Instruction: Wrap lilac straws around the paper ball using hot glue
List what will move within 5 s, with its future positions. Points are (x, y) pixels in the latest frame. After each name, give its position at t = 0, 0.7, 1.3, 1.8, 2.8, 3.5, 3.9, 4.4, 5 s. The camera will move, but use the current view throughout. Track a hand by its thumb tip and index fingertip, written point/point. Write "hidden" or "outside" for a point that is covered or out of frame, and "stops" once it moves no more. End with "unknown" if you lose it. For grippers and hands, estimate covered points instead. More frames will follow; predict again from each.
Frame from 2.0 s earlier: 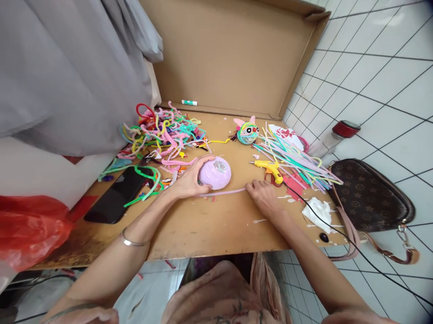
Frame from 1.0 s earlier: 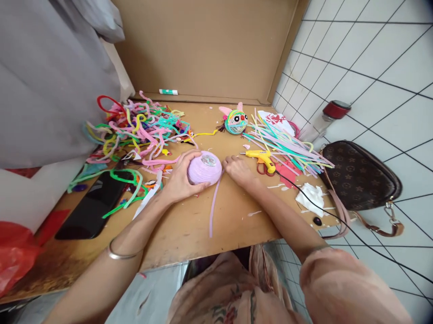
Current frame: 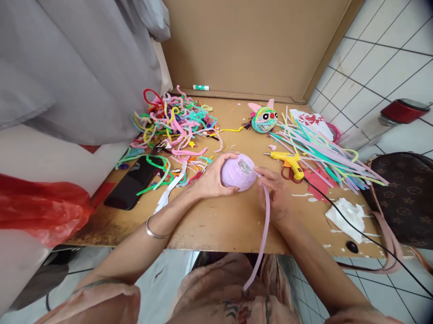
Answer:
long lilac pipe cleaner: (266, 227) (262, 224) (270, 224) (275, 227) (279, 229) (278, 230) (277, 228) (277, 229) (272, 231)
right hand: (256, 185)/(255, 182) (251, 189)/(248, 191) (252, 187)/(248, 186) stops

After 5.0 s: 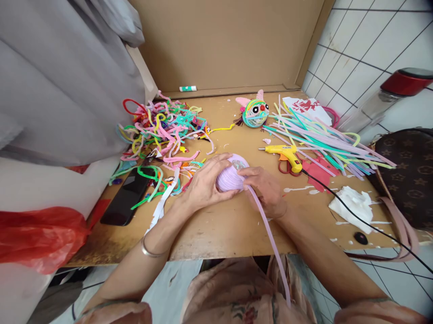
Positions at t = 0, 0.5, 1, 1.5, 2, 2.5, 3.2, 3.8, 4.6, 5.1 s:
lilac-wrapped paper ball: (232, 175) (231, 174) (230, 173) (224, 169) (224, 171) (224, 171) (226, 172) (224, 170) stops
long lilac pipe cleaner: (270, 232) (262, 232) (261, 232) (226, 229) (229, 224) (236, 216) (241, 219) (237, 213) (230, 222) (231, 221)
yellow hot glue gun: (285, 153) (285, 153) (285, 153) (285, 153) (285, 153) (285, 153) (282, 150) (277, 125) (258, 140) (261, 141)
left hand: (237, 191)/(234, 166) (235, 191)/(233, 166) (233, 189)/(231, 165) (225, 184)/(217, 160) (225, 187)/(219, 162) (226, 187)/(224, 162) (228, 187)/(222, 162) (226, 184)/(218, 159) stops
right hand: (245, 186)/(240, 188) (242, 190)/(237, 186) (240, 188)/(236, 181) (242, 182)/(238, 175) (240, 169)/(234, 170) (241, 167)/(238, 173) (278, 157)/(295, 155) (270, 141)/(279, 136) (258, 155)/(264, 148) (256, 155)/(264, 152)

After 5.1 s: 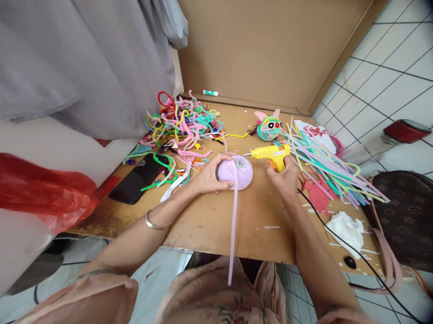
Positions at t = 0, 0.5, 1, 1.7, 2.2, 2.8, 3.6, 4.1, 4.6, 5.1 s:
yellow hot glue gun: (273, 154) (267, 157) (266, 156) (271, 155) (274, 156) (271, 161) (275, 157) (273, 157) (281, 156) (272, 164)
right hand: (266, 166)/(274, 165) (262, 168)/(270, 167) (261, 168)/(272, 168) (262, 168)/(272, 169) (267, 169)/(275, 168) (271, 173)/(277, 170) (273, 171)/(278, 167) (270, 170)/(276, 168) (271, 165)/(280, 165) (269, 170)/(282, 170)

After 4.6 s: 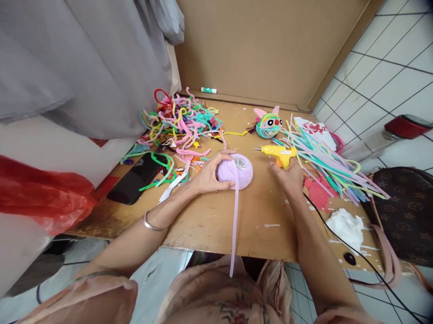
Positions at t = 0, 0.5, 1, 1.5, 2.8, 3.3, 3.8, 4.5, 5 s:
long lilac pipe cleaner: (235, 218) (234, 218) (235, 219) (248, 226) (246, 235) (309, 198) (318, 201) (237, 215) (225, 218)
yellow hot glue gun: (280, 153) (271, 161) stops
left hand: (233, 185)/(232, 162) (233, 185)/(233, 162) (233, 185)/(235, 163) (236, 187)/(237, 163) (240, 186)/(241, 164) (241, 187)/(240, 163) (240, 186)/(239, 163) (237, 182)/(237, 162) (231, 176)/(231, 157)
right hand: (270, 163)/(279, 163) (268, 168)/(281, 167) (242, 181)/(234, 172) (244, 179)/(235, 177) (241, 182)/(236, 177) (250, 168)/(248, 172) (248, 170)/(247, 174) (246, 177)/(240, 171) (277, 167)/(288, 170)

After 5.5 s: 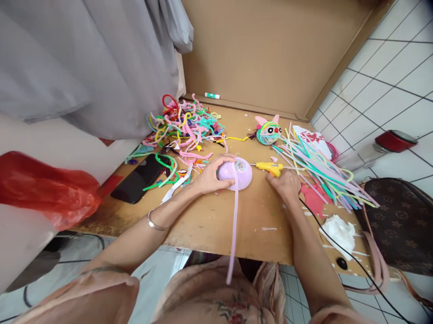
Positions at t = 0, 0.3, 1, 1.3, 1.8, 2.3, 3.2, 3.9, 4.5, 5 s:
long lilac pipe cleaner: (235, 221) (247, 225) (250, 225) (238, 225) (244, 225) (245, 223) (237, 222) (242, 223) (249, 112) (232, 94)
yellow hot glue gun: (271, 168) (281, 158) (267, 162) (268, 161) (269, 161) (270, 162) (277, 163) (277, 176) stops
right hand: (270, 174)/(279, 174) (276, 170)/(287, 164) (264, 174)/(273, 167) (264, 173)/(273, 168) (266, 174)/(275, 170) (268, 175)/(276, 171) (275, 173)/(278, 178) (239, 174)/(231, 177) (227, 151)/(238, 157) (225, 149)/(233, 157)

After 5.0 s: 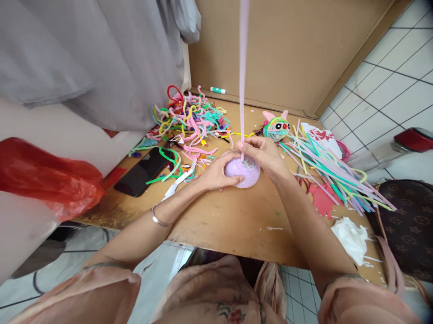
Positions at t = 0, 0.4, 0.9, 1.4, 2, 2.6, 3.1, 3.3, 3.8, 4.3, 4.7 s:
long lilac pipe cleaner: (242, 81) (250, 101) (248, 81) (259, 71) (262, 74) (286, 81) (302, 84) (304, 81) (305, 91) (318, 98) (305, 96)
yellow hot glue gun: (288, 172) (288, 172) (279, 172) (290, 160) (286, 152) (278, 153) (278, 154) (277, 154) (281, 154) (283, 153) (279, 167)
right hand: (232, 142)/(240, 152) (246, 141)/(249, 144) (273, 178)/(288, 180) (289, 167)/(292, 169) (280, 161)/(290, 164) (276, 163)/(280, 162) (277, 164)/(283, 166) (277, 165)/(282, 167) (279, 166)/(290, 169) (276, 164)/(288, 169) (278, 174)/(290, 172)

